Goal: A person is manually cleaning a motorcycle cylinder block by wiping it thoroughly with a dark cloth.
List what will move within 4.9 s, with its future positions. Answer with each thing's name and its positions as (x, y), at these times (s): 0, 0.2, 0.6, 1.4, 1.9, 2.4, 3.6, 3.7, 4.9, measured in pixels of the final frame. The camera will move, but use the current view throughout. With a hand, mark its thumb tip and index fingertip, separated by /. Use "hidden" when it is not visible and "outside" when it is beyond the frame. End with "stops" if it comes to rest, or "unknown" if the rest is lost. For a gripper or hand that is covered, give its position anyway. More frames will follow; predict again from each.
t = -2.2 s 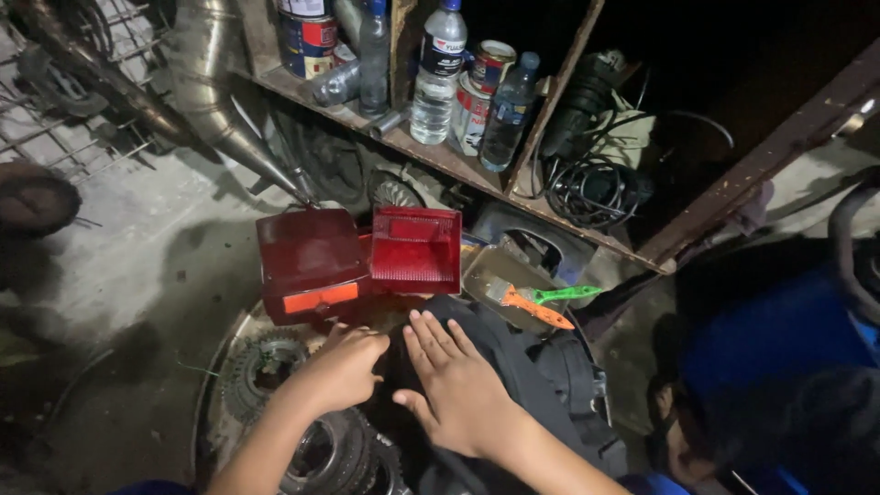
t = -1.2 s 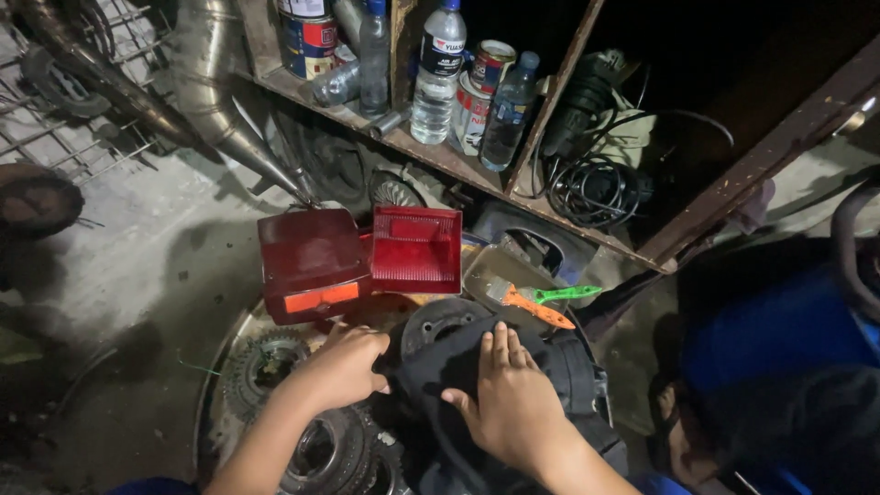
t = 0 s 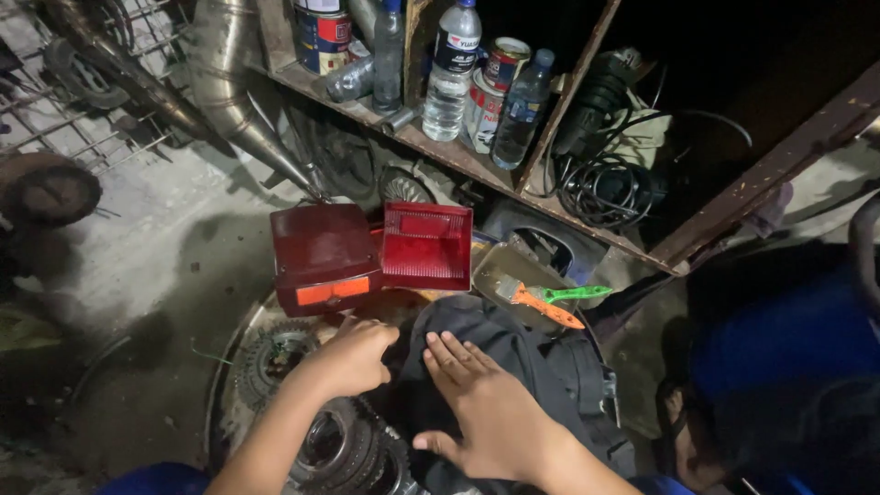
dark cloth: (495, 396) (487, 392) (482, 386) (486, 389) (494, 392) (481, 385) stops
left hand: (381, 372)/(384, 362) (389, 377)/(387, 360) (385, 373)/(390, 366) (373, 368)/(387, 362) (381, 370)/(387, 357) (386, 370)/(387, 364) (361, 356)/(381, 365) (364, 357)/(382, 364) (378, 367)/(381, 365)
right hand: (412, 441)/(426, 353) (408, 411)/(420, 334) (430, 369)/(446, 309) (421, 384)/(437, 311) (419, 422)/(432, 342) (431, 364)/(441, 305) (409, 397)/(415, 325) (410, 389)/(415, 320) (417, 374)/(423, 313)

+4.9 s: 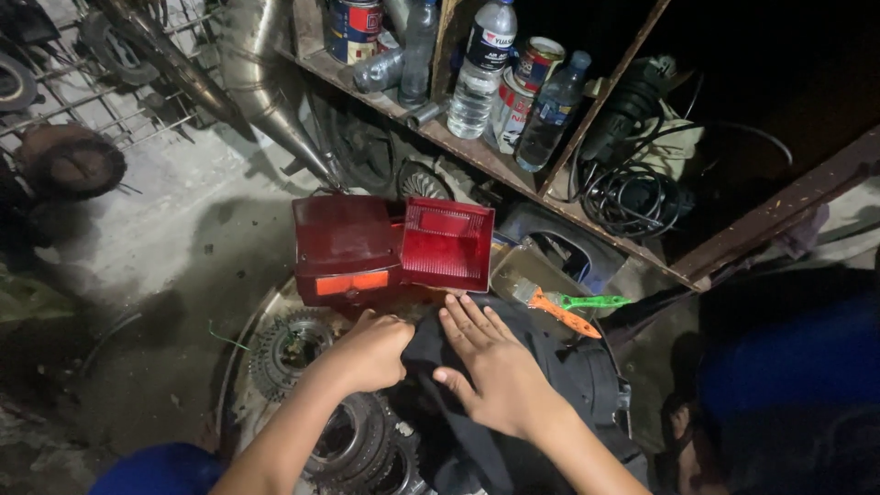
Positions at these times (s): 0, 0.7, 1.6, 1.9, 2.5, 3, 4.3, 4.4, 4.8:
left hand: (394, 362)/(397, 361) (415, 381)/(404, 365) (414, 379)/(402, 363) (413, 377)/(400, 364) (384, 352)/(398, 362) (415, 380)/(404, 360) (414, 379)/(407, 364) (411, 379)/(402, 363) (404, 365)/(404, 359)
right hand: (436, 373)/(443, 312) (456, 351)/(469, 295) (457, 359)/(485, 303) (447, 363)/(464, 299) (430, 384)/(443, 316) (447, 361)/(477, 303) (437, 369)/(459, 298) (428, 380)/(447, 306) (427, 386)/(445, 311)

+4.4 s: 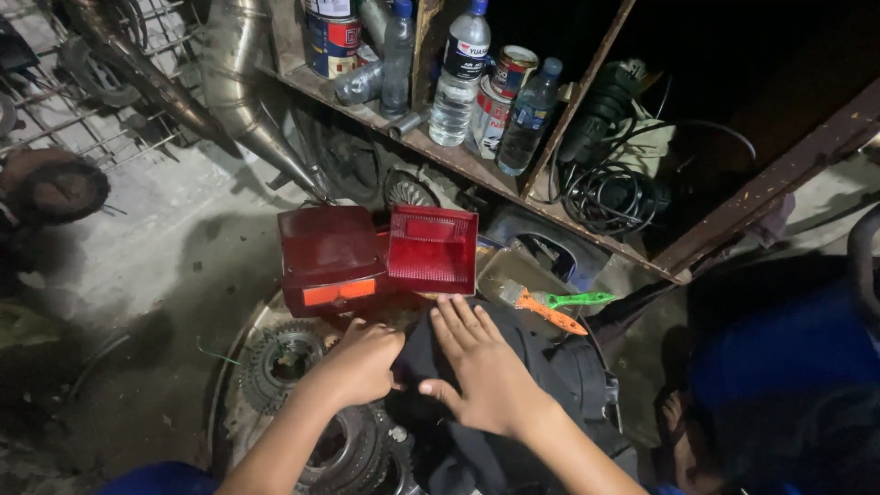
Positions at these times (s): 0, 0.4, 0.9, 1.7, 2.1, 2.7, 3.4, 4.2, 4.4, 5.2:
right hand: (417, 385)/(433, 310) (416, 391)/(431, 316) (429, 367)/(450, 302) (437, 360)/(451, 303) (428, 381)/(438, 319) (432, 381)/(463, 320) (429, 382)/(462, 320) (428, 380)/(454, 317) (436, 362)/(456, 307) (437, 367)/(474, 312)

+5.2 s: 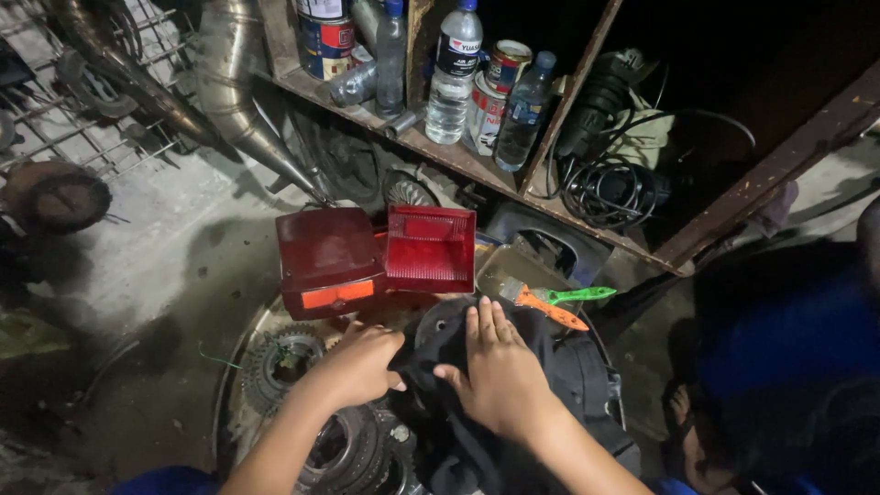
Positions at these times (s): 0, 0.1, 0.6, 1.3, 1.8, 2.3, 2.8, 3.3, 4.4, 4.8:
left hand: (404, 385)/(392, 369) (403, 386)/(394, 361) (406, 386)/(394, 365) (402, 387)/(395, 367) (402, 386)/(387, 374) (402, 386)/(392, 368) (396, 380)/(394, 364) (393, 377)/(398, 352) (396, 382)/(391, 361) (367, 367)/(391, 362)
right hand: (438, 366)/(473, 309) (437, 376)/(474, 317) (436, 362)/(465, 307) (439, 364)/(457, 305) (447, 374)/(467, 314) (472, 392)/(501, 336) (459, 440)/(484, 361) (418, 428)/(428, 354) (429, 367)/(453, 302) (414, 396)/(425, 326)

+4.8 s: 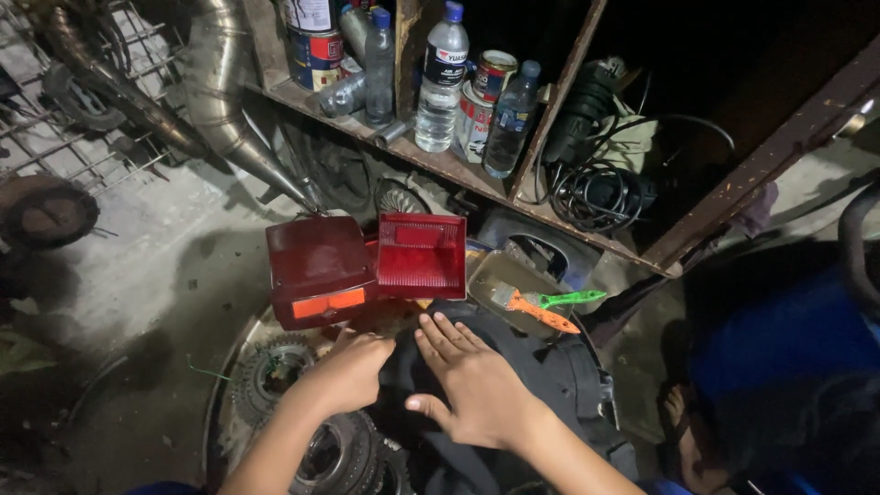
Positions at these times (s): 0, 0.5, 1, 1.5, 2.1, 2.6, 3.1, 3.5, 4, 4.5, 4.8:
left hand: (359, 374)/(383, 370) (394, 391)/(386, 378) (394, 391)/(384, 374) (395, 392)/(386, 373) (396, 392)/(407, 358) (397, 391)/(385, 374) (384, 393)/(389, 369) (387, 390)/(392, 362) (387, 395)/(390, 364) (386, 393)/(388, 365) (389, 395)/(379, 370)
right hand: (405, 402)/(416, 332) (445, 362)/(467, 314) (444, 366)/(472, 314) (441, 369)/(480, 317) (456, 359)/(483, 310) (479, 360)/(499, 313) (475, 338)/(486, 303) (472, 331)/(495, 310) (466, 334)/(483, 298) (471, 330)/(491, 306) (473, 340)/(494, 316)

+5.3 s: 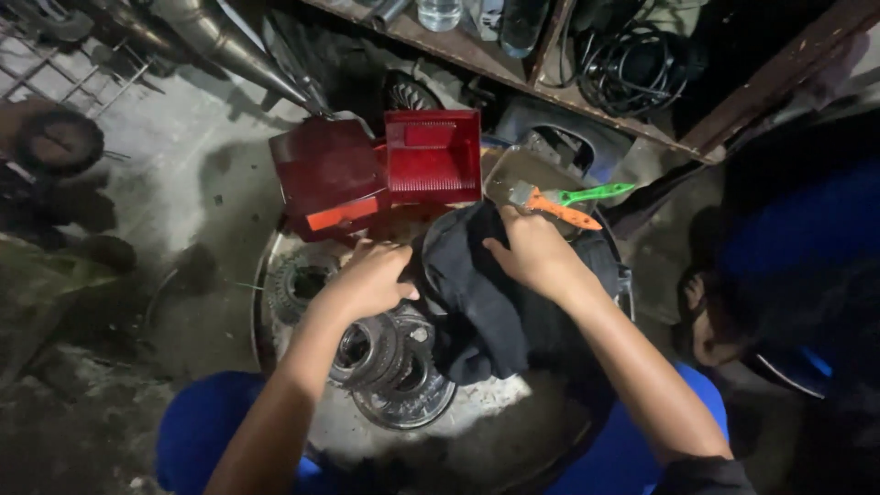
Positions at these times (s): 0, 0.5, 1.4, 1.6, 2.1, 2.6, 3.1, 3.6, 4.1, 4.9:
right hand: (486, 240)/(502, 215) (492, 244)/(511, 222) (486, 243)/(499, 216) (497, 248)/(516, 226) (482, 241)/(504, 214) (485, 243)/(510, 220) (482, 239)/(509, 216) (485, 239)/(510, 217) (492, 248)/(517, 216) (438, 295)/(451, 234)

